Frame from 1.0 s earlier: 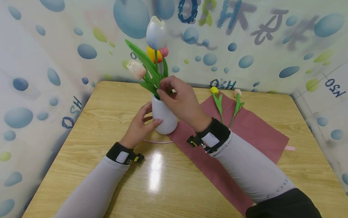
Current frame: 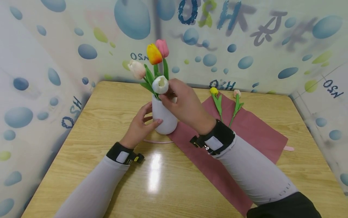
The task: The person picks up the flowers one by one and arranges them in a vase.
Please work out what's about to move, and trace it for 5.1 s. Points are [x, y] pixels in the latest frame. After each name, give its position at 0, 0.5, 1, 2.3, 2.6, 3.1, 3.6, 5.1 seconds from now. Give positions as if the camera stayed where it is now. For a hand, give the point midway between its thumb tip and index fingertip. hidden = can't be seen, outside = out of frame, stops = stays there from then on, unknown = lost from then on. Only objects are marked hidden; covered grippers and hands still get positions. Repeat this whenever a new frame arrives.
white-blue tulip: [160, 85] [171, 87] stops
yellow tulip: [219, 106] [219, 106] [219, 106] [219, 108] [219, 108] [219, 108] [219, 102] [244, 84]
right hand: [158, 94] [173, 93] [210, 92] [217, 119] [218, 121] [218, 120] [218, 114] [231, 97]

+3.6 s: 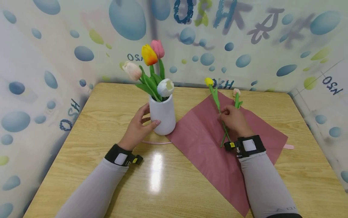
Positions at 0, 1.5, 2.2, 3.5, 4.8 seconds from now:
yellow tulip: [217, 102] [241, 83] [237, 86] [216, 58] [162, 55]
right hand: [217, 113] [228, 97] [224, 92] [195, 70] [161, 87]

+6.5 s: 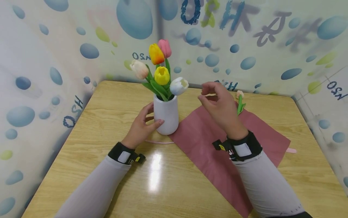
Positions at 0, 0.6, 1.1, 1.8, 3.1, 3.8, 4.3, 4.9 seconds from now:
pale pink tulip: [240, 108] [240, 108] [240, 108] [239, 111] [237, 110] [241, 108] [243, 104] [249, 94]
right hand: [198, 92] [230, 96] [239, 102] [232, 119] [234, 121] [236, 118] [237, 113] [240, 104]

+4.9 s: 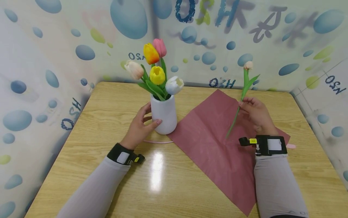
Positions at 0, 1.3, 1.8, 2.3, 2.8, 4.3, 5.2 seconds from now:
pale pink tulip: [245, 91] [249, 86] [238, 73] [224, 55] [209, 44] [171, 56] [169, 60]
right hand: [238, 102] [240, 92] [228, 76] [208, 64] [191, 61] [168, 85] [169, 89]

